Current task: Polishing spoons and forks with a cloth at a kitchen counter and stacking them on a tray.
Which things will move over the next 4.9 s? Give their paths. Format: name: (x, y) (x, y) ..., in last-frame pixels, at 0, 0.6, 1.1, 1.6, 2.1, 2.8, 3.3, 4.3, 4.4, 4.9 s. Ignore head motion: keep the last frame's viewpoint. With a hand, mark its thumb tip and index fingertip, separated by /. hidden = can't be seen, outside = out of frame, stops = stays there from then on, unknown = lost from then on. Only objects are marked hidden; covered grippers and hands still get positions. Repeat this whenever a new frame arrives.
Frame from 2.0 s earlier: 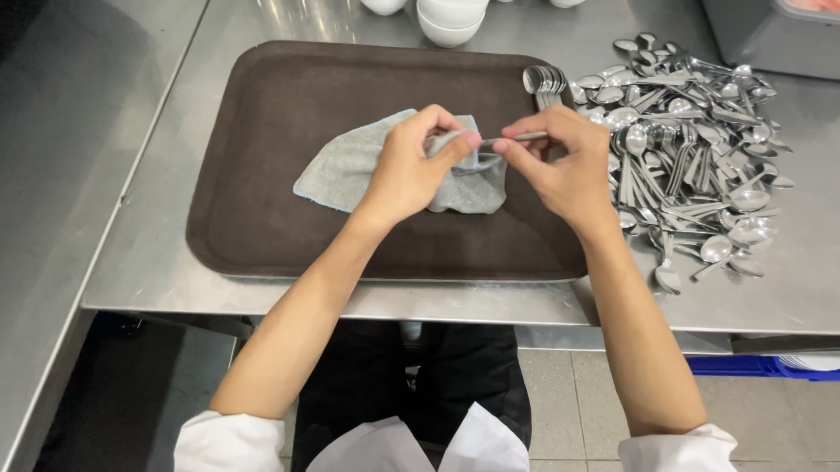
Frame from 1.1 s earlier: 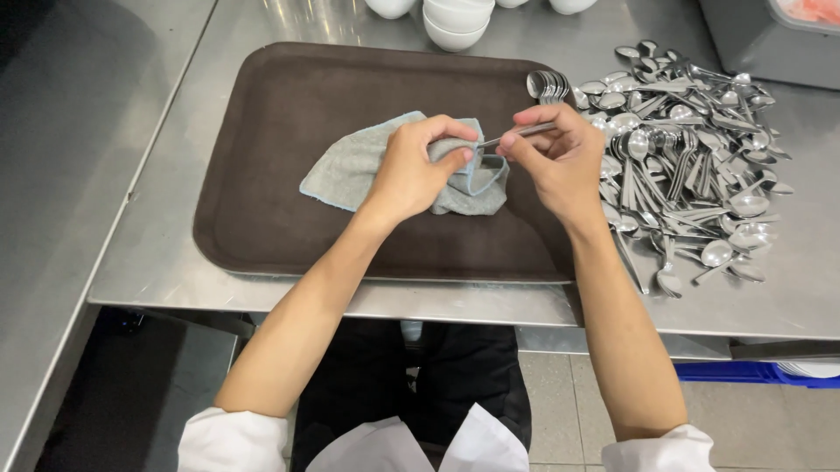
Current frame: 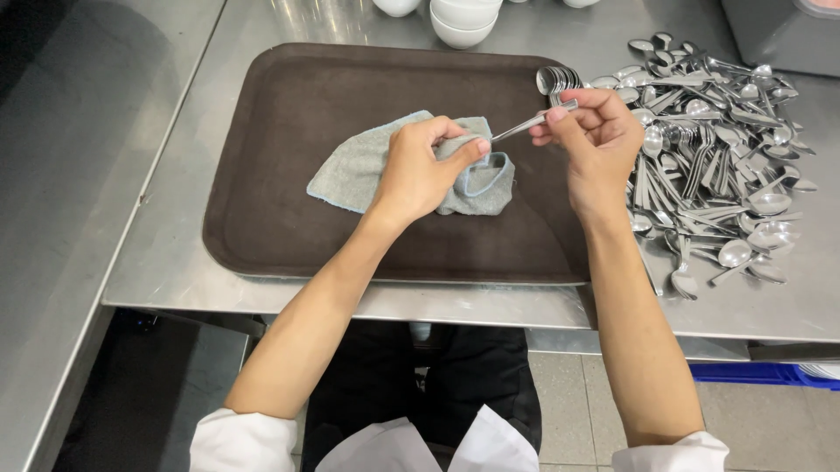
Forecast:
grey cloth with blue edging: (391, 164) (393, 164) (396, 163) (397, 163) (396, 165) (395, 163) (395, 165) (397, 164) (395, 164) (420, 152)
small steel spoon: (509, 132) (512, 122) (505, 148) (466, 185) (497, 145) (506, 133) (509, 136) (466, 190) (502, 146) (442, 154)
left hand: (478, 149)/(476, 142) (461, 135)/(479, 122) (490, 171)/(492, 157) (488, 162)/(496, 154) (490, 158)/(491, 155) (480, 152)/(485, 136) (482, 155)/(488, 138) (493, 157)/(497, 154) (491, 150)/(494, 143) (414, 86)/(417, 78)
right hand: (554, 108)/(562, 96) (567, 101)/(574, 97) (547, 114)/(542, 110) (499, 146)/(500, 143) (544, 116)/(538, 117) (574, 104)/(567, 108) (572, 97)/(570, 104) (500, 139)/(505, 148) (541, 112)/(540, 119) (466, 195)/(475, 207)

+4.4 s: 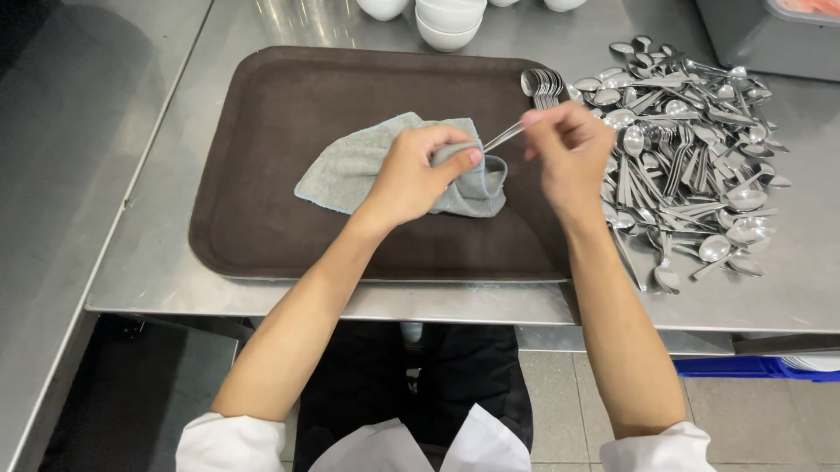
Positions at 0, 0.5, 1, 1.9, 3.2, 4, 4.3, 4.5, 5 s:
grey cloth with blue edging: (383, 165) (407, 153) (379, 166) (381, 164) (410, 163) (381, 166) (393, 168) (387, 167) (412, 168)
small steel spoon: (488, 147) (430, 155) (464, 98) (448, 95) (491, 116) (496, 138) (484, 187) (451, 198) (484, 130)
left hand: (478, 151)/(481, 144) (401, 88)/(403, 81) (469, 134)/(473, 141) (474, 147)/(474, 150) (451, 126)/(444, 111) (468, 149)/(459, 158) (488, 172)/(494, 173) (483, 159)/(482, 170) (463, 134)/(447, 126)
right hand: (525, 113)/(525, 120) (454, 195)/(463, 207) (467, 166)/(476, 178) (469, 156)/(480, 169) (556, 101)/(552, 112) (554, 99)/(555, 109) (503, 125)/(507, 132) (485, 146)/(487, 149) (541, 104)/(544, 121)

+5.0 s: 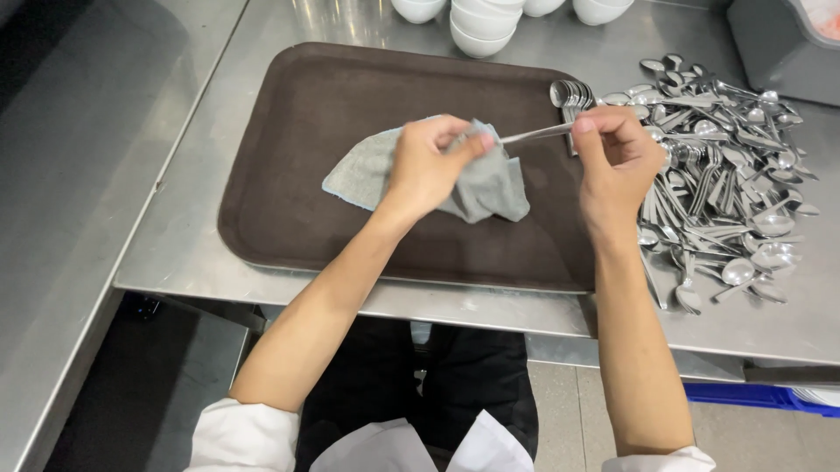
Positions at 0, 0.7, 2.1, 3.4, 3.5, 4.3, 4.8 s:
grey cloth with blue edging: (440, 170) (436, 158) (416, 164) (420, 168) (437, 161) (413, 167) (412, 166)
small steel spoon: (516, 138) (481, 136) (483, 126) (480, 105) (471, 129) (519, 136) (522, 145)
left hand: (495, 140)/(477, 132) (441, 90)/(447, 96) (487, 122)/(504, 107) (507, 139)/(496, 127) (478, 114)/(471, 108) (489, 157)/(484, 148) (499, 156)/(482, 165)
right hand: (576, 116)/(576, 133) (529, 154)/(537, 175) (500, 172)/(501, 179) (495, 167)/(500, 179) (482, 187)/(490, 196) (586, 113)/(578, 128) (577, 115)/(571, 132)

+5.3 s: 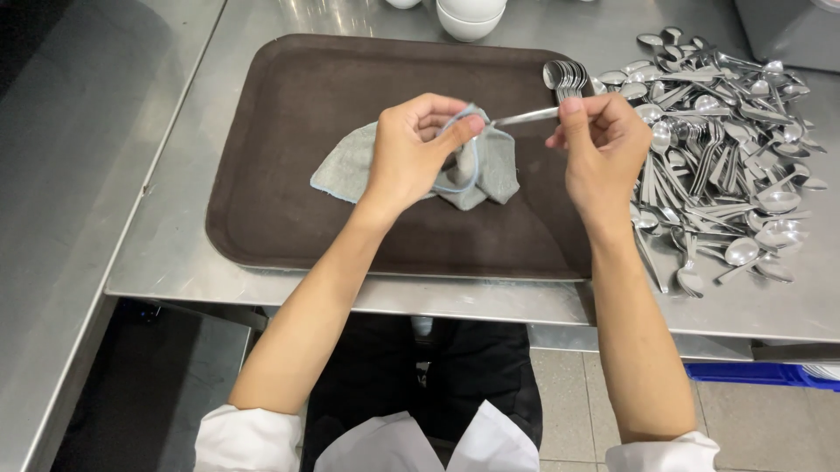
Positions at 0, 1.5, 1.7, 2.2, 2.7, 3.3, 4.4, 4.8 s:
grey cloth with blue edging: (423, 160) (417, 158) (419, 156) (420, 156) (426, 158) (434, 163) (407, 160) (403, 162)
small steel spoon: (507, 121) (557, 99) stops
small steel spoon: hidden hidden hidden hidden hidden (650, 157) (518, 145) (510, 145)
left hand: (482, 121)/(468, 108) (464, 160)/(460, 147) (462, 159)/(459, 147) (461, 162)/(459, 150) (467, 147)/(464, 124) (472, 157)/(461, 144) (487, 157)/(487, 141) (474, 156)/(499, 137)
right hand: (569, 95)/(563, 112) (560, 138)/(555, 124) (568, 136)/(552, 124) (566, 138)/(554, 117) (637, 156)/(664, 132) (652, 163)/(651, 154) (520, 143)/(518, 140) (522, 139)/(520, 136)

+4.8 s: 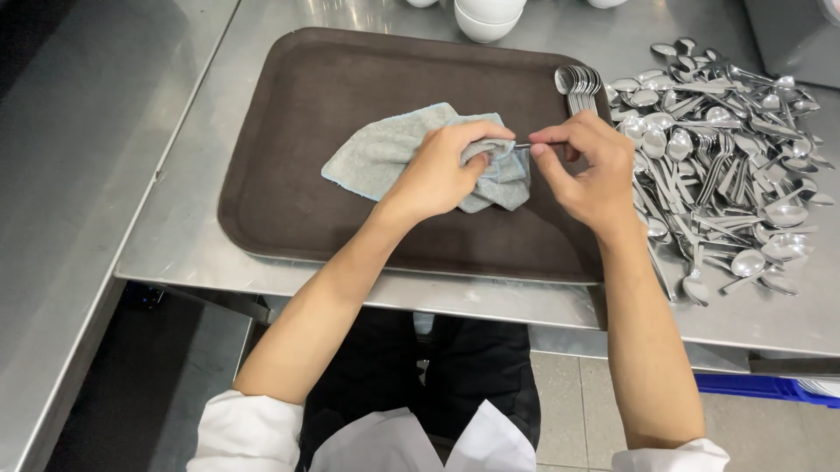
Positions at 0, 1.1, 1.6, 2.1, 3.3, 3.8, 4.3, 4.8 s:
grey cloth with blue edging: (415, 157) (419, 156) (416, 156) (433, 146) stops
small steel spoon: (522, 146) (474, 189) (538, 133) (480, 137) (470, 135) (486, 131) (564, 94) (566, 92)
left hand: (486, 155)/(511, 136) (504, 165)/(494, 183) (494, 149)/(460, 160) (469, 99)/(468, 126) (457, 92)/(451, 84) (459, 99)/(447, 121) (470, 300)/(472, 273) (467, 262)/(481, 238)
right hand: (534, 140)/(533, 137) (515, 157)/(513, 141) (602, 105)/(614, 89) (497, 181)/(498, 170) (492, 190)/(484, 157) (521, 171)/(515, 160) (571, 132)/(570, 115) (576, 136)/(566, 109)

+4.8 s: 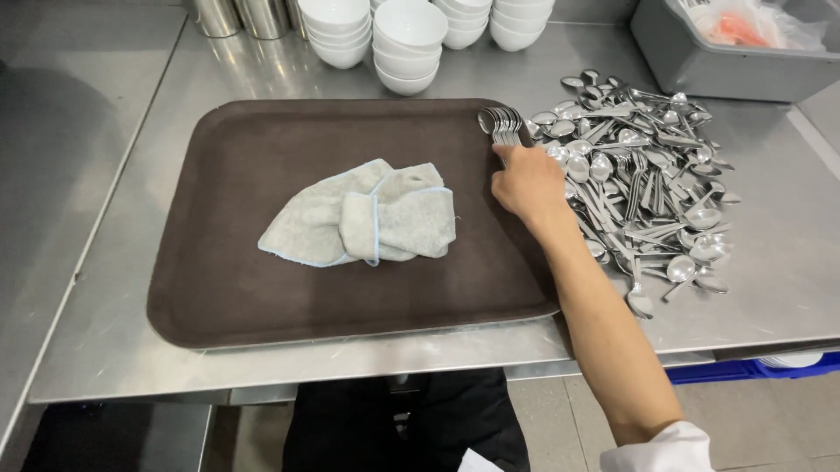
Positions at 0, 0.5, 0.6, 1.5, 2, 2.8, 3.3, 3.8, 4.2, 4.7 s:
grey cloth with blue edging: (362, 216) (362, 216) (362, 216) (379, 218) (375, 215) (349, 227) (346, 225) (347, 227) (351, 226) (356, 223)
small steel spoon: hidden hidden hidden hidden (478, 191) (469, 193) (473, 185) (473, 182) (471, 176) (466, 164)
left hand: (416, 334)/(427, 305) (460, 439)/(498, 388) (461, 454)/(506, 402) (424, 187)/(421, 199) (416, 142)/(416, 151) (445, 197)/(453, 185) (442, 185)/(452, 177) (442, 189)/(449, 176) (438, 173)/(441, 176) (431, 164)/(428, 173)
right hand: (512, 174)/(499, 150) (514, 168)/(499, 148) (513, 168)/(499, 148) (596, 154)/(597, 166) (476, 189)/(474, 196) (469, 195)/(467, 191) (477, 185)/(474, 184) (476, 182)/(478, 181) (482, 180)/(482, 172) (500, 160)/(499, 154)

